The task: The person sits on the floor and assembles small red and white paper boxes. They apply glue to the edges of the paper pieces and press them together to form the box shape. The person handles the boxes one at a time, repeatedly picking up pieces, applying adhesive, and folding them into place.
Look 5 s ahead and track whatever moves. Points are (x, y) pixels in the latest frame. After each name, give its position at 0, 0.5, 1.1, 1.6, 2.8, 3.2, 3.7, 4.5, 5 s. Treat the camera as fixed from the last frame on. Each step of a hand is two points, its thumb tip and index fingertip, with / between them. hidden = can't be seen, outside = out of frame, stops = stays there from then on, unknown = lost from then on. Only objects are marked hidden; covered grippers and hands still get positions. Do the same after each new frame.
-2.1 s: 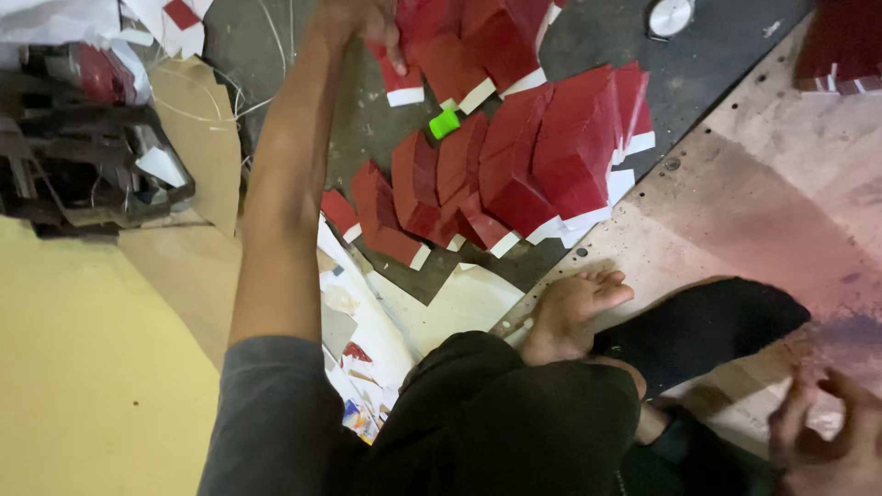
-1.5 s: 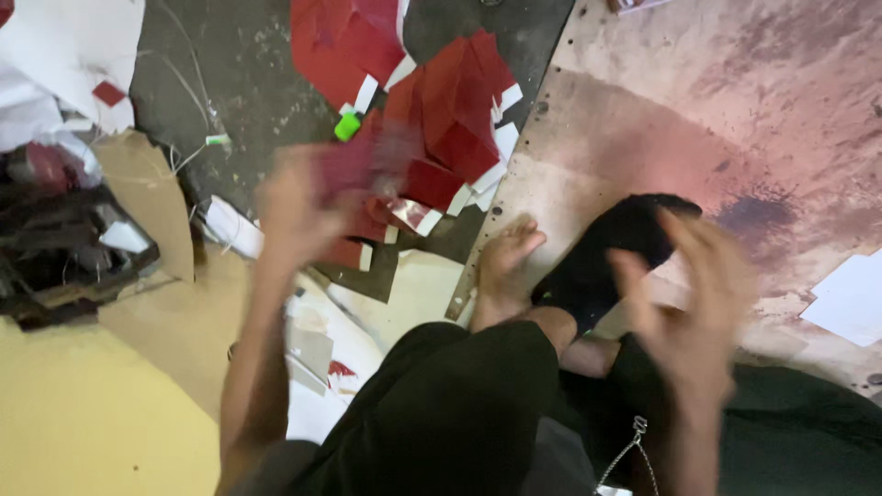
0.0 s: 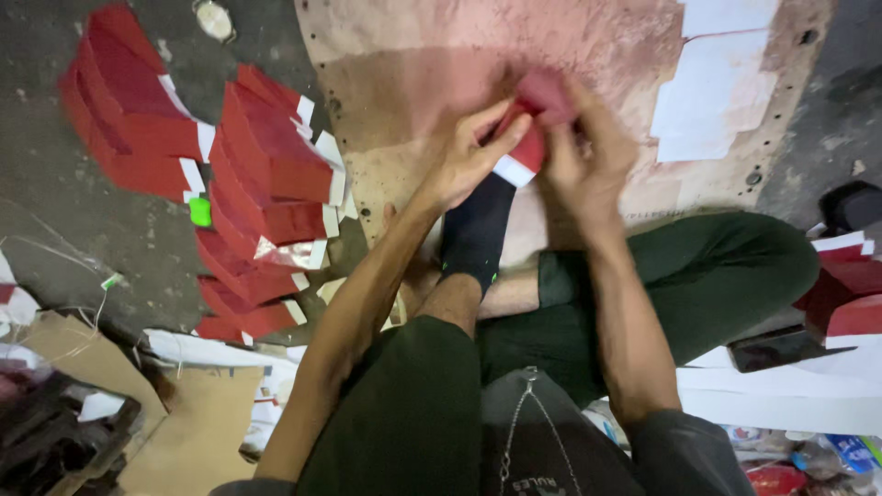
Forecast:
stack of folded red paper pieces: (531, 124) (512, 155) (525, 159) (534, 102) (512, 116) (551, 186) (538, 96) (518, 128) (517, 112)
left hand: (530, 133)/(540, 104) (516, 115)/(528, 115) (523, 147)/(530, 122) (513, 128)/(536, 77) (499, 109)/(497, 77) (555, 196)/(518, 174) (491, 100)/(490, 66) (504, 118)/(502, 89) (507, 120)/(501, 93)
right hand: (550, 114)/(568, 75) (550, 112)/(582, 69) (574, 109)/(571, 79) (655, 133)/(660, 78) (526, 138)/(573, 65) (614, 121)/(552, 156) (553, 292)/(554, 151) (486, 169)/(534, 101) (519, 151)/(565, 102)

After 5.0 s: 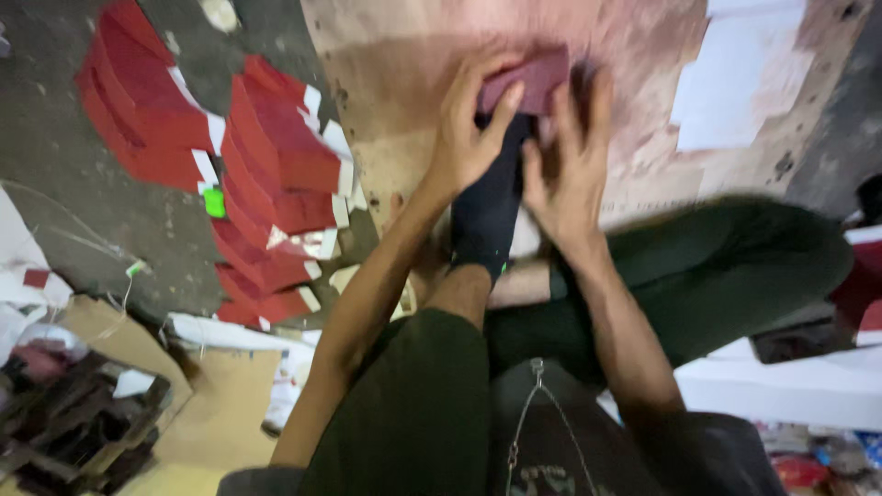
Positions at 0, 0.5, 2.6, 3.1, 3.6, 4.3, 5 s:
stack of folded red paper pieces: (528, 83) (519, 55) outside hidden hidden hidden hidden
stack of white and red box blanks: hidden hidden hidden hidden outside (524, 78) (532, 72)
left hand: (516, 92)/(510, 62) (511, 65)/(489, 36) outside (295, 0)/outside outside (490, 84)/(507, 37) (517, 71)/(518, 18)
right hand: (531, 126)/(579, 68) (540, 99)/(596, 25) (568, 26)/outside unknown

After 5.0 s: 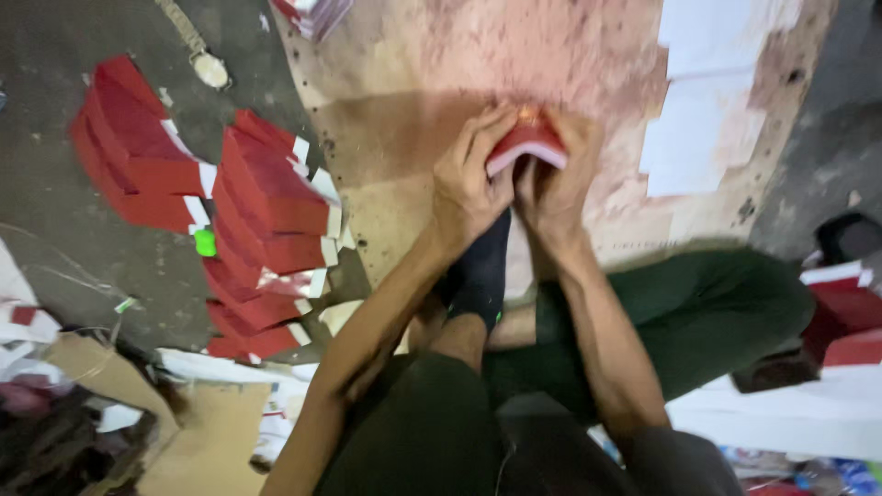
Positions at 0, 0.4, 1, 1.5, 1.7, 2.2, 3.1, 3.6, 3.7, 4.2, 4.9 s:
stack of white and red box blanks: (526, 143) (516, 133) (521, 155) (543, 161) (545, 169) (582, 158) (655, 120) (646, 143) (646, 141) (635, 130) (658, 126)
left hand: (512, 139)/(512, 98) (508, 131)/(490, 93) (523, 182)/(521, 166) (538, 186)/(529, 172) (537, 182)/(525, 167) (554, 183)/(539, 171) (619, 152)/(614, 122) (621, 175)/(596, 109) (604, 181)/(619, 136) (586, 201)/(614, 188) (615, 181)/(667, 136)
right hand: (538, 133)/(559, 99) (528, 134)/(540, 113) (549, 186)/(554, 176) (561, 175)/(560, 180) (559, 183)/(561, 183) (601, 176)/(619, 172) (663, 140)/(694, 131) (645, 153)/(711, 134) (646, 153)/(720, 132) (644, 160)/(725, 117) (684, 152)/(775, 109)

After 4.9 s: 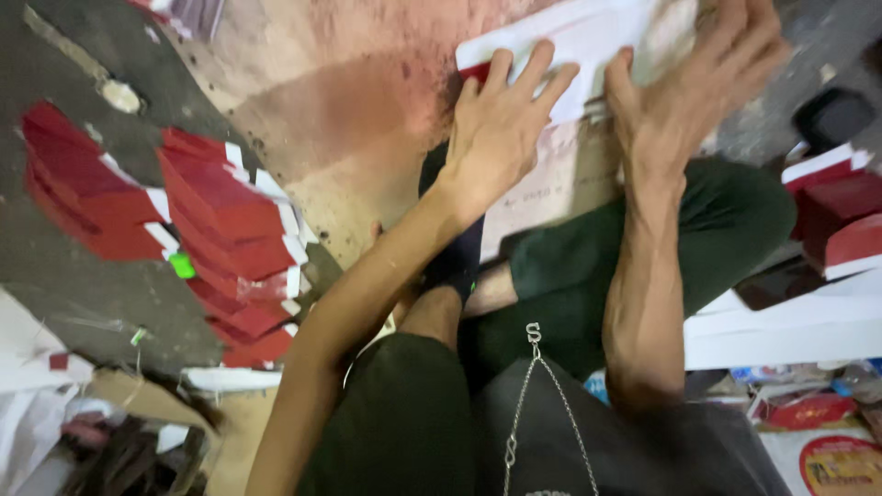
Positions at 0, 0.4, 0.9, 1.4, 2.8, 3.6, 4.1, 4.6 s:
stack of white and red box blanks: (558, 58) (572, 64) (566, 47) (561, 76) (547, 58) (553, 74) (575, 62) (527, 69)
round dark glue dauber: hidden hidden hidden hidden (651, 46) (611, 82) (576, 125) (570, 44)
left hand: (533, 129)/(568, 66) (535, 124)/(571, 66) (531, 120)/(566, 60) (543, 133)/(543, 82) (512, 137)/(563, 97) (544, 144)/(522, 48) (524, 124)/(510, 23) (532, 141)/(526, 59)
right hand: (602, 79)/(679, 6) outside unknown

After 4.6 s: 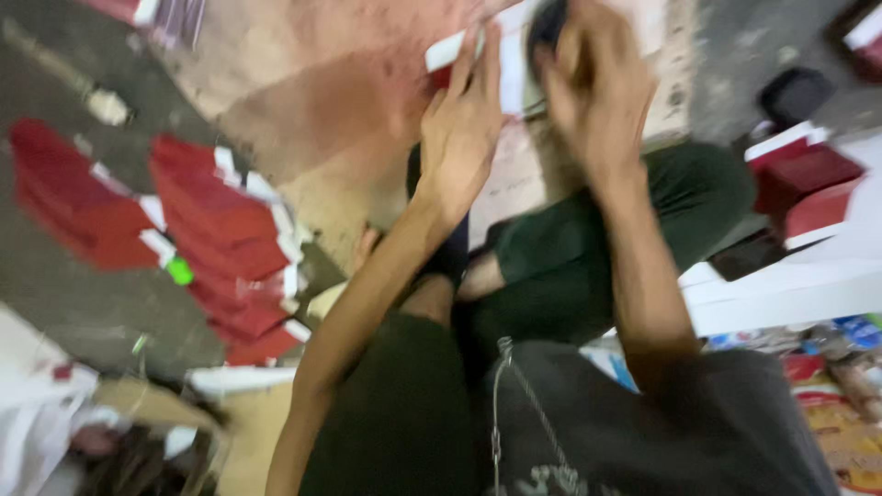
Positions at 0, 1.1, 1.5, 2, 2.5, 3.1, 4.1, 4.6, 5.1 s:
stack of white and red box blanks: (513, 62) (531, 66) (530, 58) (545, 51) (563, 69) (552, 69) (520, 98) (451, 129) (432, 100)
smaller stack of white and red box blanks: hidden hidden hidden hidden hidden outside (306, 12) stops
round dark glue dauber: (554, 39) (609, 36) (619, 48) (581, 100) hidden hidden hidden hidden hidden
left hand: (518, 133)/(511, 53) (504, 122)/(552, 85) (504, 114)/(549, 69) (508, 119)/(506, 42) (504, 84)/(527, 28) outside (499, 129)/(491, 98) (439, 177)/(435, 137) (396, 177)/(391, 115)
right hand: (556, 94)/(582, 57) (595, 71)/(625, 24) (597, 42)/outside (561, 77)/(622, 35) unknown

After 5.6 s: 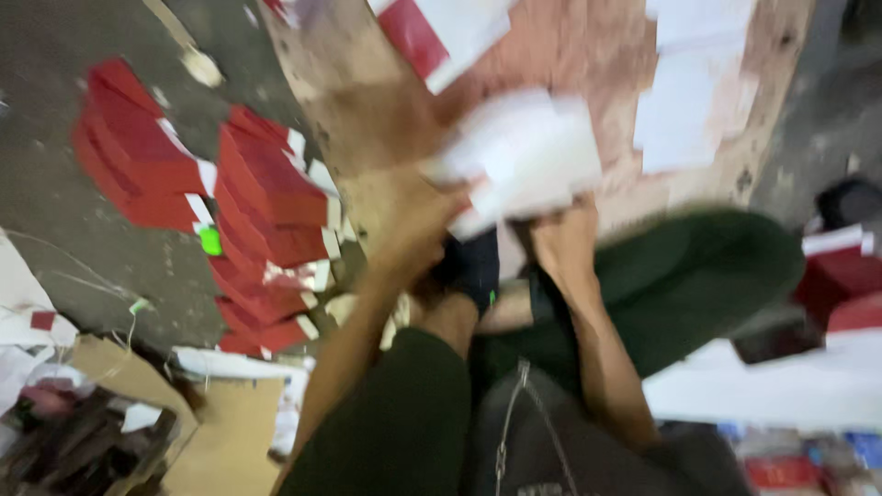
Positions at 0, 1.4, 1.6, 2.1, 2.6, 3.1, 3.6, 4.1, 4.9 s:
stack of white and red box blanks: (521, 156) (500, 135) (491, 127) (503, 119) (496, 117) (509, 151) (510, 152) (495, 147) (493, 141)
left hand: (486, 164)/(473, 131) (476, 169)/(468, 145) (475, 157)/(467, 135) (467, 149)/(451, 123) (471, 142)/(472, 111) (475, 155)/(462, 125) (481, 168)/(472, 130) (479, 172)/(475, 141) (476, 167)/(467, 147)
right hand: (560, 190)/(560, 168) (538, 172)/(534, 164) (546, 152)/(546, 134) (537, 156)/(536, 135) (537, 153)/(543, 128) (541, 149)/(532, 137) (545, 169)/(549, 146) (545, 185)/(549, 161) (536, 184)/(542, 160)

